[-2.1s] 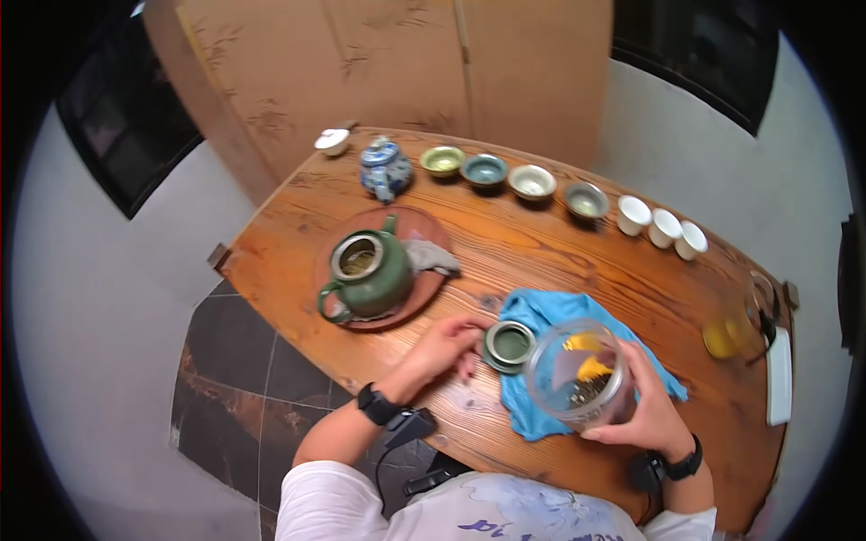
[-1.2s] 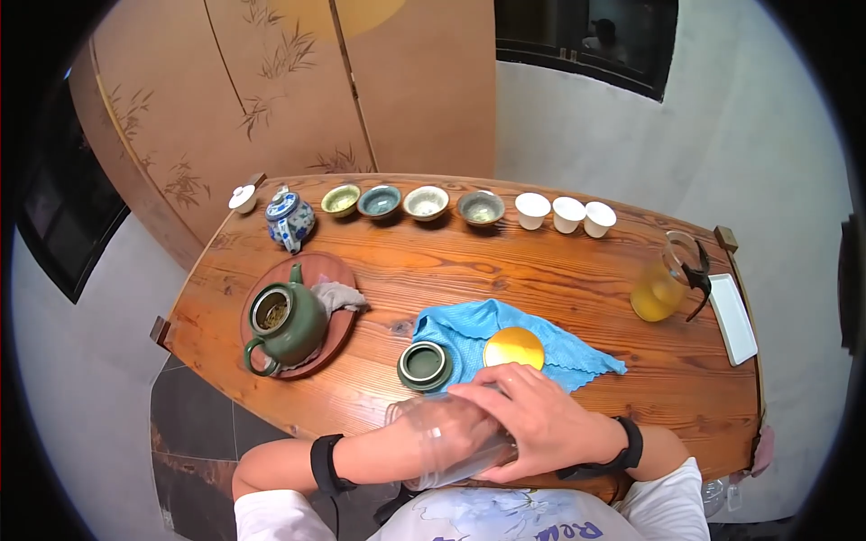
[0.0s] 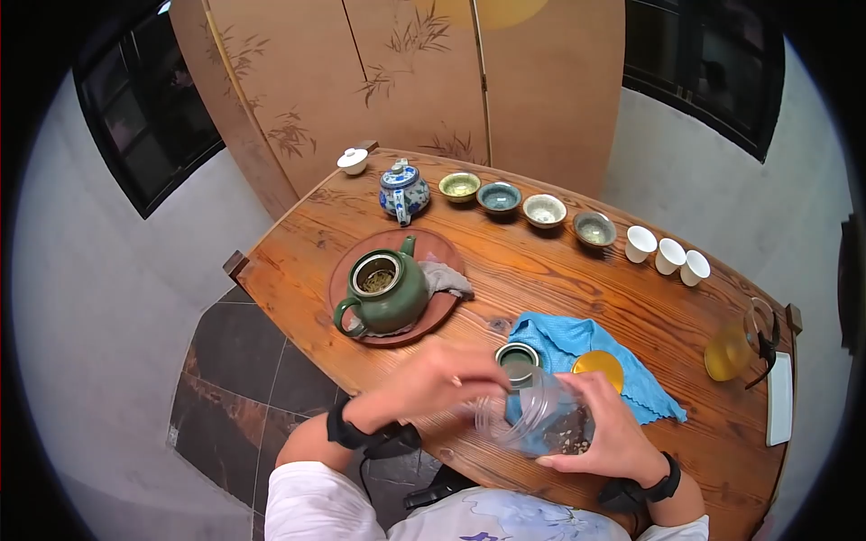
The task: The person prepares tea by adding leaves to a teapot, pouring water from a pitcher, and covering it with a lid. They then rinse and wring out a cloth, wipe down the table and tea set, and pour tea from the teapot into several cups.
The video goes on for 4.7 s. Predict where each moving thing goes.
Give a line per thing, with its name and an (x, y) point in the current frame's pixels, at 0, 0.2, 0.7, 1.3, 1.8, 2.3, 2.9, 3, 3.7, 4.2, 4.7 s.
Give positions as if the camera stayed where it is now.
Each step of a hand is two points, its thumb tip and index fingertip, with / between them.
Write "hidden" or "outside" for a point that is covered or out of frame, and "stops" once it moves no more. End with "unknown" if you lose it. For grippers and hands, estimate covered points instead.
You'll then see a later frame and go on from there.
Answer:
clear plastic tea jar: (539, 415) (544, 405) (583, 384) (577, 383) (576, 396) (639, 352) (596, 369) (594, 369) (570, 383) (566, 387) (586, 380)
green teapot lid: (517, 361) (517, 361) (517, 361) (517, 361) (517, 363) (517, 365) (512, 367) (508, 363) (476, 354) (366, 288) (371, 268)
left hand: (493, 391)/(499, 379) (399, 281)/(398, 279) (364, 262)/(361, 259) (370, 259)/(365, 254) (540, 383)/(556, 375) (514, 399)/(522, 344) (512, 393)/(524, 347) (509, 390)/(518, 344) (475, 394)/(484, 333) (364, 279)/(358, 286) (368, 236)/(363, 255)
right hand: (546, 463)/(563, 380) (554, 459)/(572, 373) (584, 446)/(606, 351) (579, 445)/(600, 350) (573, 451)/(590, 357) (638, 423)/(653, 320) (601, 430)/(617, 341) (599, 428)/(614, 342) (579, 438)/(592, 355) (577, 443)/(589, 356) (591, 441)/(603, 349)

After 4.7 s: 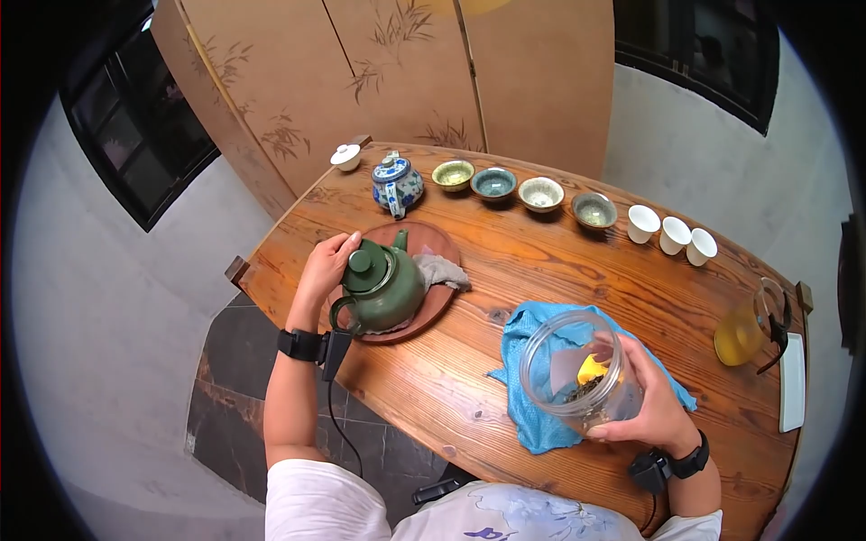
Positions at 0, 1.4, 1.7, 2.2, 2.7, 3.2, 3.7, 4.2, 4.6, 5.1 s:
clear plastic tea jar: (585, 373) (707, 340) (696, 366) (622, 378) (598, 379) (603, 389) (588, 377) (603, 395) (601, 417) (580, 454)
gold jar lid: (595, 365) (609, 373) (598, 362) (590, 371) (571, 334) (582, 361) (497, 323) (570, 376) (574, 410) (555, 416)
left hand: (358, 233)/(355, 253) (594, 406)/(628, 354) (593, 391)/(612, 325) (596, 437)/(610, 288) (555, 400)/(544, 283) (562, 424)/(565, 319) (496, 379)/(505, 277) (568, 432)/(621, 335) (574, 450)/(627, 368) (530, 506)/(611, 437)
right hand: (591, 438)/(603, 339) (705, 423)/(724, 297) (692, 429)/(713, 315) (622, 440)/(639, 334) (601, 430)/(602, 340) (594, 435)/(596, 344) (598, 435)/(603, 342) (589, 443)/(596, 348) (584, 457)/(584, 366) (587, 475)/(572, 373)

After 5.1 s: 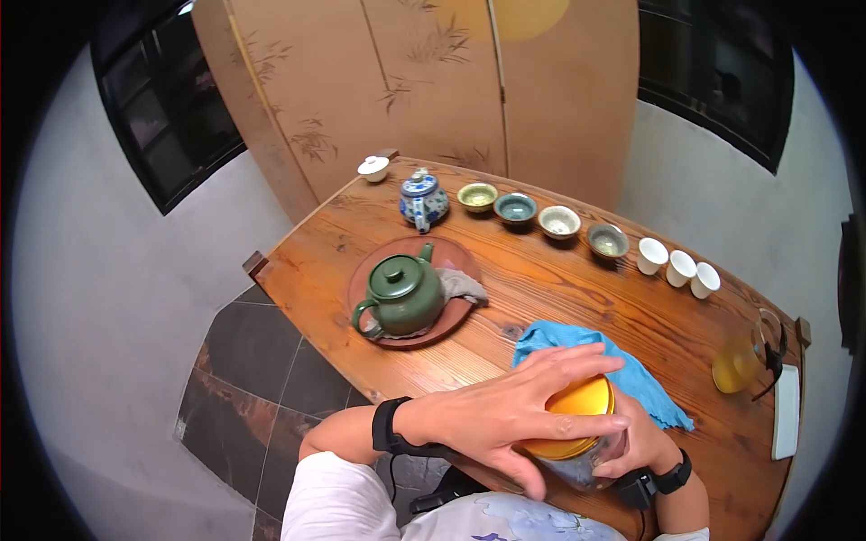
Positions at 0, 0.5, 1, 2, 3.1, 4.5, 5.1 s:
clear plastic tea jar: (585, 458) (570, 392) (550, 370) (530, 401) (308, 236) stops
gold jar lid: (568, 414) (524, 361) (507, 333) (555, 341) (294, 208) stops
green teapot lid: (395, 276) (395, 276) (395, 276) (395, 276) (395, 276) (395, 276) (410, 213)
green teapot: (406, 295) (406, 295) (406, 295) (406, 295) (406, 295) (402, 296) (420, 223)
left hand: (543, 496)/(618, 432) (555, 429)/(585, 364) (519, 412)/(535, 316) (504, 449)/(492, 316) (322, 246)/(300, 230) (370, 301)/(369, 314) (381, 233)/(380, 253)
right hand: (590, 479)/(580, 384) (547, 426)/(580, 343) (542, 409)/(565, 334) (527, 451)/(557, 341) (573, 390)/(583, 359) (428, 338)/(407, 279) (412, 257)/(387, 209)

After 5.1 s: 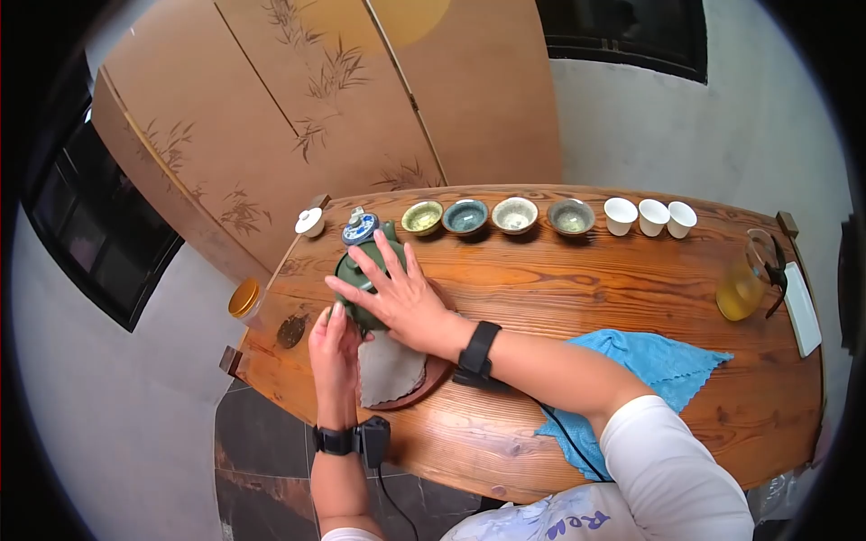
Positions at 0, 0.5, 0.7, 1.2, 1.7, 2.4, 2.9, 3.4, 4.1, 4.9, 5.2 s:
green teapot lid: (359, 269) (380, 235) (383, 230) (391, 230) (391, 228) (420, 228) (437, 217) (472, 221) (528, 210) (570, 203) (592, 203)
green teapot: (372, 281) (392, 245) (394, 242) (404, 242) (403, 240) (432, 241) (450, 231) (484, 234) (538, 227) (577, 223) (599, 221)
left hand: (336, 306)/(343, 327) (362, 250)/(364, 267) (364, 244)/(366, 263) (375, 234)/(372, 254) (373, 238)/(374, 255) (398, 233)/(397, 253) (410, 231)/(407, 251) (451, 224)/(445, 243) (510, 214)/(502, 234) (556, 209)/(548, 232) (582, 204)/(574, 223)
right hand: (378, 315)/(333, 279) (392, 263)/(366, 238) (394, 256)/(372, 233) (399, 252)/(383, 227) (399, 254)/(382, 229) (421, 263)/(410, 220) (437, 247)/(427, 215) (475, 250)/(467, 213) (530, 245)/(528, 204) (573, 241)/(569, 202) (599, 238)/(596, 197)

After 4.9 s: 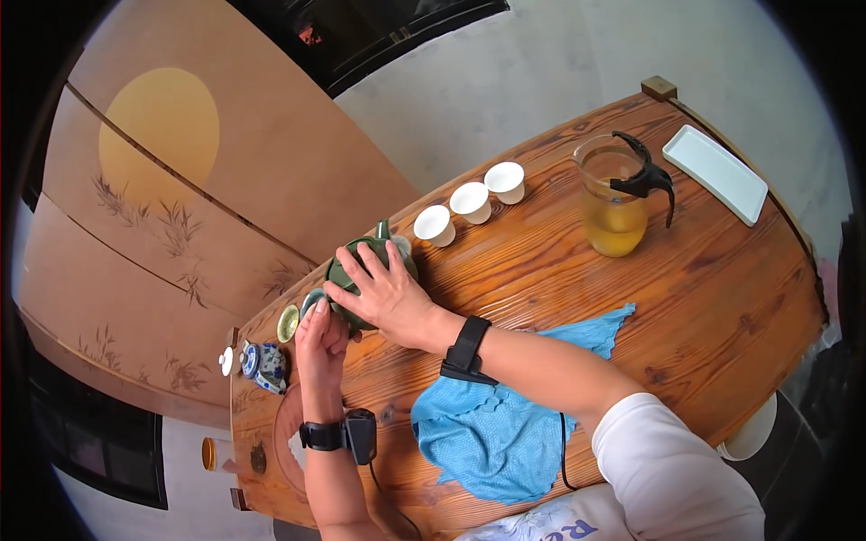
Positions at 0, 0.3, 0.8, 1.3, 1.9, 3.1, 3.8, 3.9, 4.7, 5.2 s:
green teapot lid: (352, 269) (370, 255) (378, 247) (383, 235) (409, 218) (428, 199) (288, 435) (277, 446) (277, 460) (277, 460)
green teapot: (369, 281) (387, 267) (395, 261) (400, 248) (425, 232) (443, 215) (311, 436) (301, 450) (298, 461) (298, 461)
left hand: (318, 302)/(324, 326) (339, 280)/(340, 304) (350, 267)/(351, 293) (354, 256)/(354, 287) (383, 234)/(380, 266) (395, 232)/(398, 264) (280, 486)/(292, 478) (277, 492)/(288, 493) (276, 505)/(284, 501) (289, 479)/(293, 489)
right hand: (367, 306)/(333, 282) (389, 288)/(354, 260) (397, 281)/(370, 250) (405, 272)/(373, 238) (435, 252)/(405, 217) (444, 240)/(418, 207) (326, 482)/(272, 472) (324, 490)/(268, 477) (489, 455)/(449, 423) (492, 454)/(455, 422)

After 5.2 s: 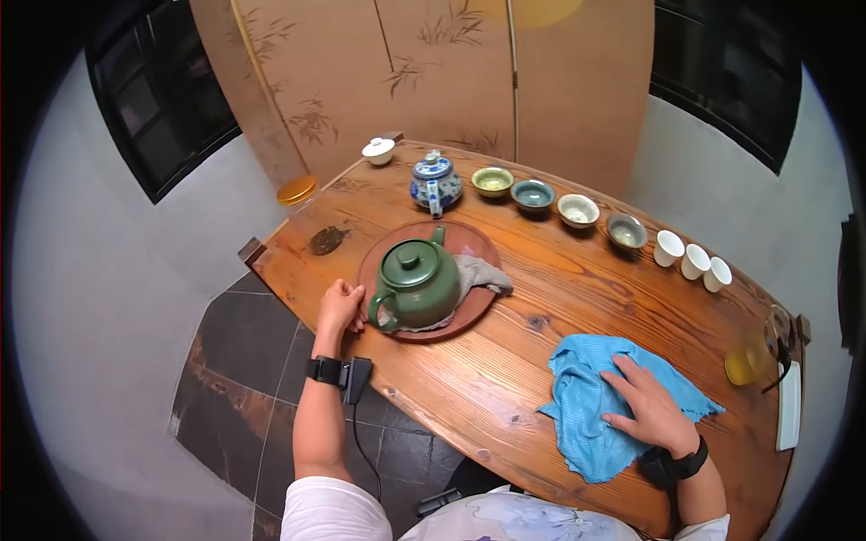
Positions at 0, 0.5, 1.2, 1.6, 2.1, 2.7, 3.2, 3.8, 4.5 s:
blue cloth: (613, 400) (614, 402) (624, 386) (626, 359) (604, 354) (636, 358) (642, 368) (657, 390) (657, 368)
left hand: (362, 286)/(354, 297) (353, 280)/(347, 287) (481, 340)/(482, 338) (555, 408)/(558, 403) (550, 430)/(556, 424) (543, 434)/(548, 432) (552, 459)/(557, 452) (651, 398)/(664, 380) (674, 344)/(670, 326)
right hand: (608, 421)/(609, 376) (619, 413)/(622, 365) (698, 307)/(691, 296) (661, 319)/(677, 282) (600, 311)/(610, 277) (654, 319)/(664, 288) (675, 371)/(683, 355) (705, 383)/(700, 373) (686, 337)/(677, 328)

